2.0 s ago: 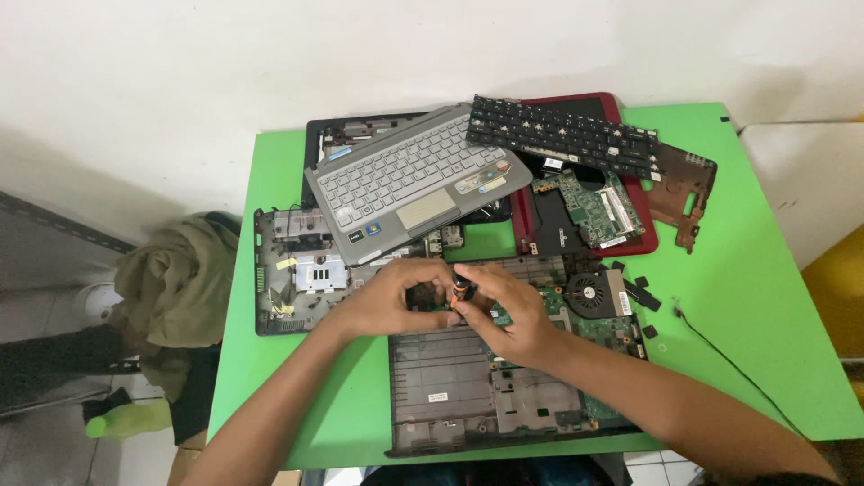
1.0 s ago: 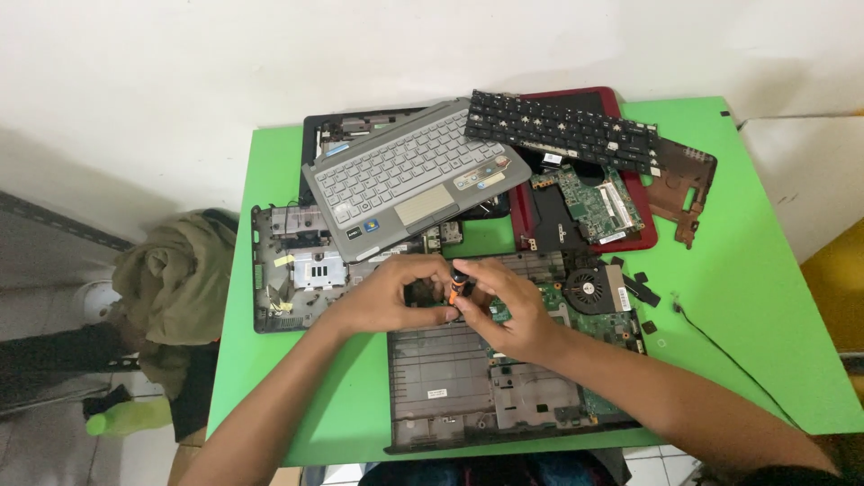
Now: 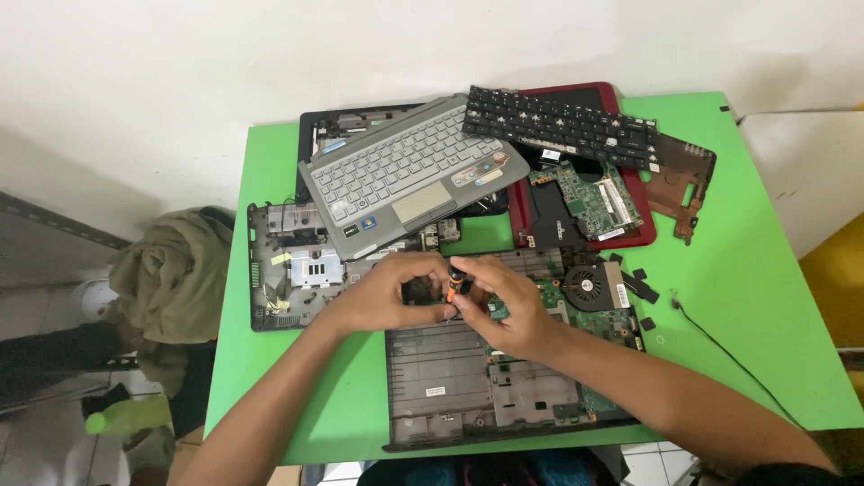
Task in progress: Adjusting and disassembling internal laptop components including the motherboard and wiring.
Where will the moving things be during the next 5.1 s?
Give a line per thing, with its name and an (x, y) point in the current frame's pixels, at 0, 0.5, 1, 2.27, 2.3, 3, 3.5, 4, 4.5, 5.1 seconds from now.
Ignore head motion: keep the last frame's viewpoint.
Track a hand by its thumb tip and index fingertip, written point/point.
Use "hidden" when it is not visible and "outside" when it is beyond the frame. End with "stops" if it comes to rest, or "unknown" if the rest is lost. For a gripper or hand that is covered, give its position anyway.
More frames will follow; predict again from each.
orange and black screwdriver: (454, 285) (454, 284) (453, 284) (454, 285) (454, 285) (447, 290) (444, 291) (437, 287) (430, 263) (464, 249)
left hand: (453, 315)/(449, 299) (452, 314)/(450, 298) (452, 314)/(452, 298) (453, 315)/(452, 298) (453, 315)/(451, 299) (450, 321)/(444, 301) (450, 324)/(447, 299) (457, 320)/(458, 294) (438, 297)/(430, 278) (435, 302)/(437, 276)
right hand: (458, 298)/(454, 260) (460, 297)/(454, 259) (459, 297)/(456, 259) (459, 297)/(456, 260) (459, 297)/(456, 260) (454, 304)/(442, 265) (446, 306)/(443, 280) (438, 299)/(421, 264) (433, 272)/(426, 234) (464, 247)/(468, 210)

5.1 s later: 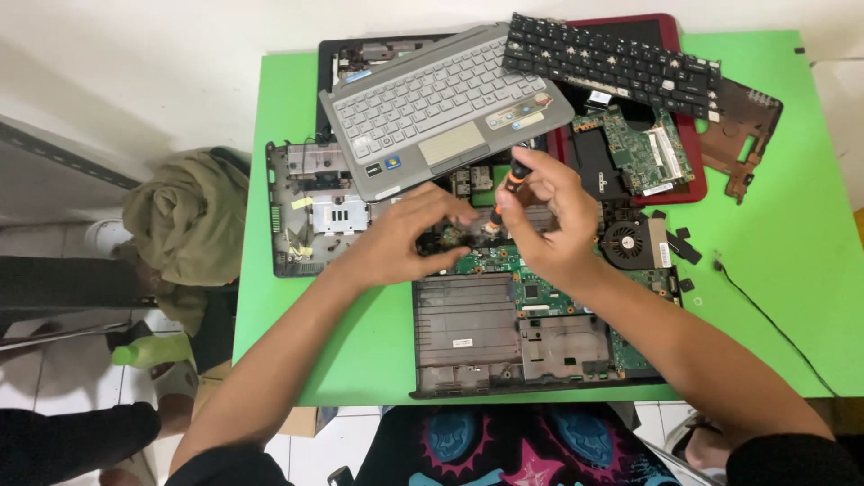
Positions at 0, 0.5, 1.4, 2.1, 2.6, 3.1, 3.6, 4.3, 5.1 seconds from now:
orange and black screwdriver: (508, 194) (515, 198) (525, 199) (667, 158) (635, 176) (633, 171) (638, 173) (641, 172) (656, 164)
left hand: (469, 251)/(474, 224) (467, 251)/(468, 241) (471, 241)/(472, 244) (485, 254)/(479, 244) (489, 246)/(481, 241) (483, 244)/(478, 240) (485, 242)/(478, 240) (481, 246)/(474, 245) (486, 250)/(480, 251)
right hand: (508, 192)/(517, 150) (514, 199)/(525, 158) (524, 193)/(543, 151) (677, 143)/(714, 104) (648, 150)/(664, 119) (645, 149)/(662, 116) (646, 153)/(667, 119) (646, 158)/(667, 124) (666, 147)/(692, 120)

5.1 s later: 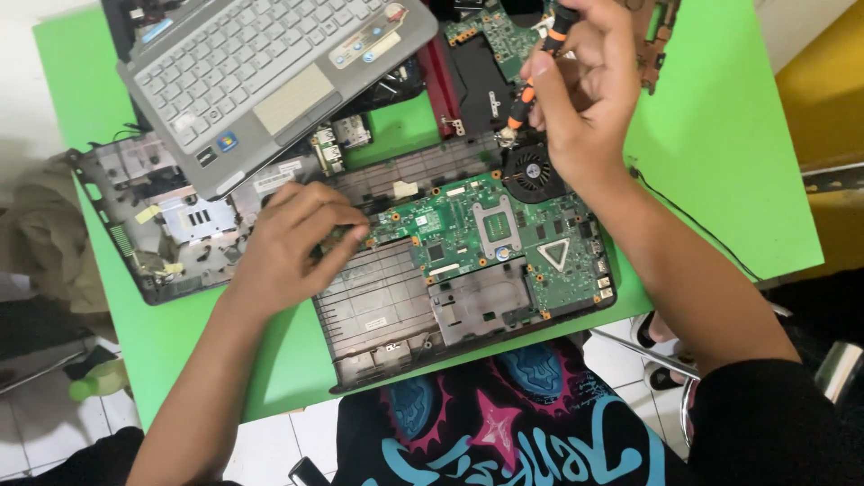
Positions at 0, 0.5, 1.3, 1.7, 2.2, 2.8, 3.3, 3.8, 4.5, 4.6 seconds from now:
laptop base with green motherboard and fan: (460, 255) (460, 255) (460, 255) (460, 255) (462, 256) (468, 265) (466, 265) (466, 272) stops
left hand: (365, 226)/(360, 229) (385, 246)/(381, 213) (364, 232)/(367, 211) (366, 232)/(368, 222) (371, 238)/(374, 224) (376, 250)/(377, 247) (385, 256)/(375, 256) (384, 252)/(378, 252) (386, 260)/(376, 256) (385, 267)/(379, 260)
right hand: (542, 52)/(565, 8) (535, 61)/(556, 9) (528, 66)/(546, 16) (529, 65)/(549, 15) (555, 49)/(579, 5) (540, 61)/(558, 17) (536, 61)/(555, 14) (554, 50)/(576, 10) (534, 58)/(555, 11) (537, 56)/(559, 9)

